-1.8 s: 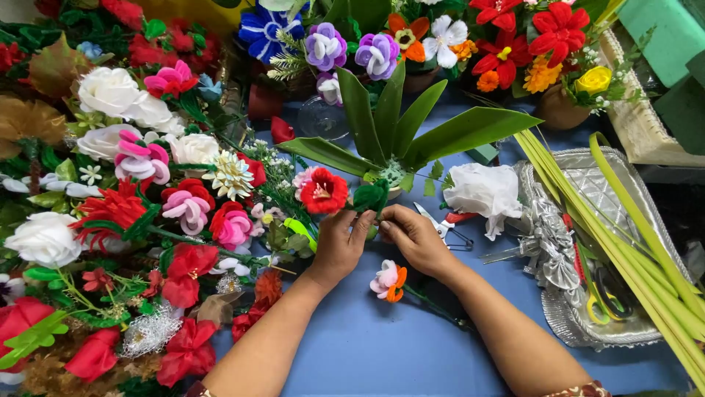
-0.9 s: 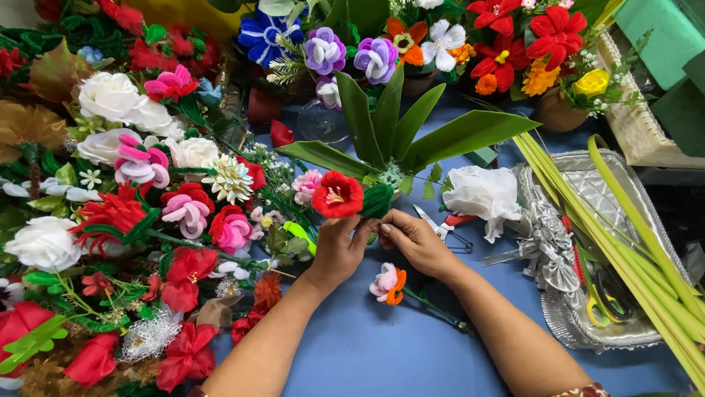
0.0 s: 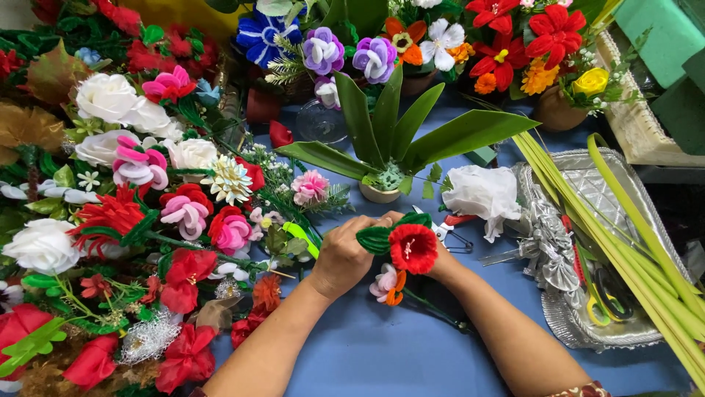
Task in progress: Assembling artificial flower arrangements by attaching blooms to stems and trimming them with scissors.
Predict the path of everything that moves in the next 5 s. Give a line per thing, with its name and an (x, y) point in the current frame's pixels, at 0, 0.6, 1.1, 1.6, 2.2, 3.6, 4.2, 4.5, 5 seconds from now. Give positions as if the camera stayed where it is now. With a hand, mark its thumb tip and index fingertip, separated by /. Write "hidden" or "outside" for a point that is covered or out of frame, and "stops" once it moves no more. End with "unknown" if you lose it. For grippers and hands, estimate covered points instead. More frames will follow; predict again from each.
red pipe-cleaner flower with green leaves: (408, 244) (368, 212) (334, 173) (361, 172) (356, 165) (384, 168) (414, 185) (431, 181) (427, 181)
left hand: (372, 225)/(381, 233) (364, 231)/(364, 236) (363, 209)/(364, 219) (376, 216)/(373, 224) (372, 216)/(372, 225) (373, 218)/(376, 226) (382, 227)/(384, 237) (385, 228)/(382, 241) (388, 231)/(378, 252)
right hand: (389, 231)/(378, 224) (378, 232)/(376, 215) (383, 234)/(377, 225) (383, 226)/(382, 226) (379, 229)/(384, 231) (384, 227)/(397, 205) (382, 234)/(383, 211) (392, 219)/(393, 204) (388, 222)/(389, 209)

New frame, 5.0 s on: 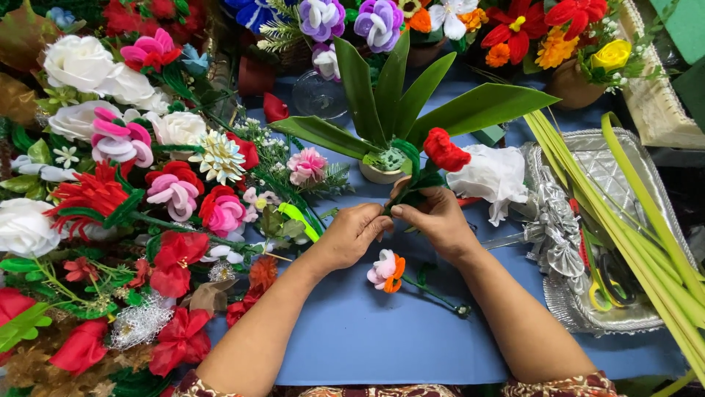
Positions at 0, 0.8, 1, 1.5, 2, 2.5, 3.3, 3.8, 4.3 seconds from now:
red pipe-cleaner flower with green leaves: (434, 162) (419, 161) (426, 166) (423, 161) (429, 166) (434, 158) (419, 133) (424, 137) (417, 139)
left hand: (391, 214)/(380, 235) (393, 216)/(382, 233) (395, 224)/(382, 241) (393, 229)/(381, 239) (389, 219)/(388, 230) (385, 212)/(393, 202) (385, 214)/(386, 172) stops
right hand: (391, 204)/(392, 191) (385, 211)/(388, 202) (396, 201)/(395, 192) (398, 202)/(396, 196) (397, 203)/(396, 194) (402, 197)/(400, 186) (401, 151)/(405, 150) stops

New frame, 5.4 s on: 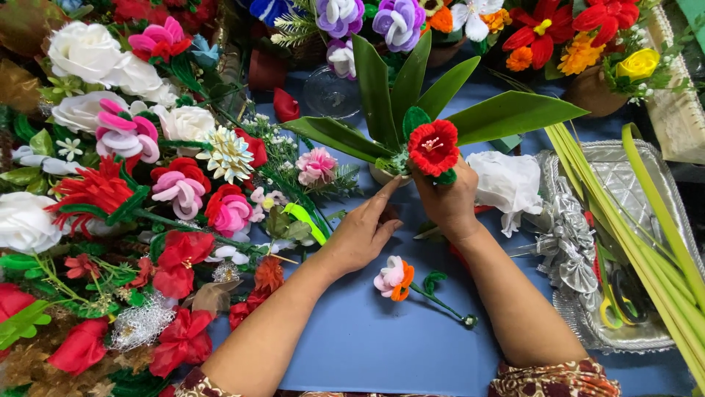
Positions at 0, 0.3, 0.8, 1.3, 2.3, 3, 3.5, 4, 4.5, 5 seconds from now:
red pipe-cleaner flower with green leaves: (432, 148) (430, 148) (432, 145) (436, 149) (441, 144) (425, 149) (421, 148) (445, 138) (436, 144) (435, 144)

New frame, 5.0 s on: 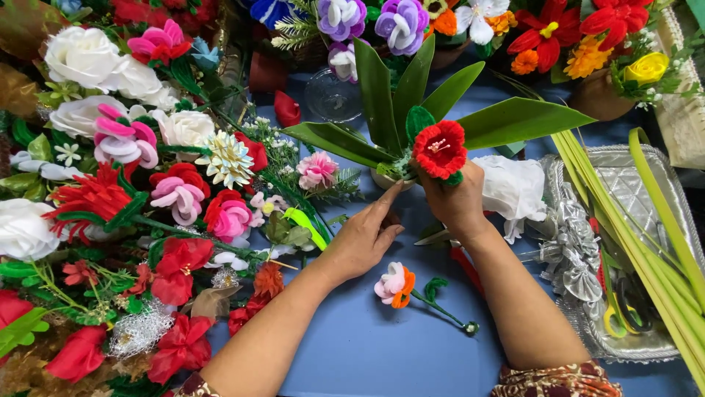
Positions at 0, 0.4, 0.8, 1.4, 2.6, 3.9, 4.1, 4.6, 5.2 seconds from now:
red pipe-cleaner flower with green leaves: (437, 149) (436, 147) (430, 149) (422, 158) (424, 172) (384, 211) stops
left hand: (399, 229)/(401, 182) (399, 229)/(401, 182) (399, 228)/(400, 181) (401, 227)/(402, 181) (399, 229)/(400, 182) (402, 232)/(401, 207) (397, 231)/(396, 206) stops
right hand: (416, 158)/(432, 176) (418, 158)/(425, 169) (416, 161)/(423, 168) (413, 167)/(421, 172) (413, 171)/(422, 180) (420, 234)/(408, 224) (418, 233)/(409, 226) (410, 237)/(410, 228) (416, 235)/(415, 231)

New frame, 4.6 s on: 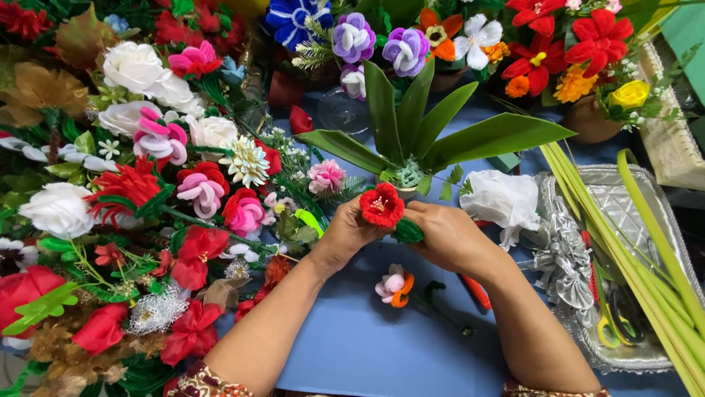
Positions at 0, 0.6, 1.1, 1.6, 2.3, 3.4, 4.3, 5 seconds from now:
red pipe-cleaner flower with green leaves: (386, 210) (384, 211) (381, 203) (385, 199) (376, 188) (345, 190) (353, 196) (347, 174)
left hand: (400, 231)/(396, 203) (399, 233)/(394, 208) (396, 226)/(390, 205) (399, 223)/(396, 200) (387, 212)/(387, 199) (365, 199)/(373, 188) (376, 202)/(382, 200) (358, 194)/(369, 199)
right hand: (411, 240)/(411, 231) (416, 238)/(416, 233) (409, 232)/(414, 231) (406, 226)/(405, 227) (393, 223)/(391, 217) (405, 199)/(398, 195) (393, 196)/(385, 202) (398, 227)/(396, 233)

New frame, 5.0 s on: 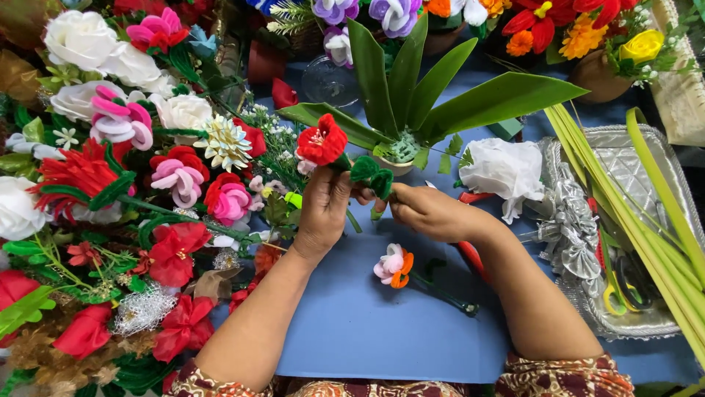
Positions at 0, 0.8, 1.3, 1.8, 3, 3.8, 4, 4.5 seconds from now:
red pipe-cleaner flower with green leaves: (335, 151) (332, 149) (333, 150) (356, 180) (365, 169) (366, 167) (356, 155) (368, 160)
left hand: (348, 173)/(360, 178) (348, 171)/(358, 171) (360, 179)/(358, 166) (375, 191)/(371, 190) (374, 188)/(371, 189) (373, 186)/(372, 180) (367, 184)/(365, 170) (377, 195)/(375, 185)
right hand: (393, 206)/(391, 212) (389, 190)/(378, 193) (385, 184)/(377, 197) (389, 183)/(386, 200) (387, 189)/(384, 202) (398, 188)/(393, 190) (435, 184)/(425, 179) (452, 268)/(472, 194)

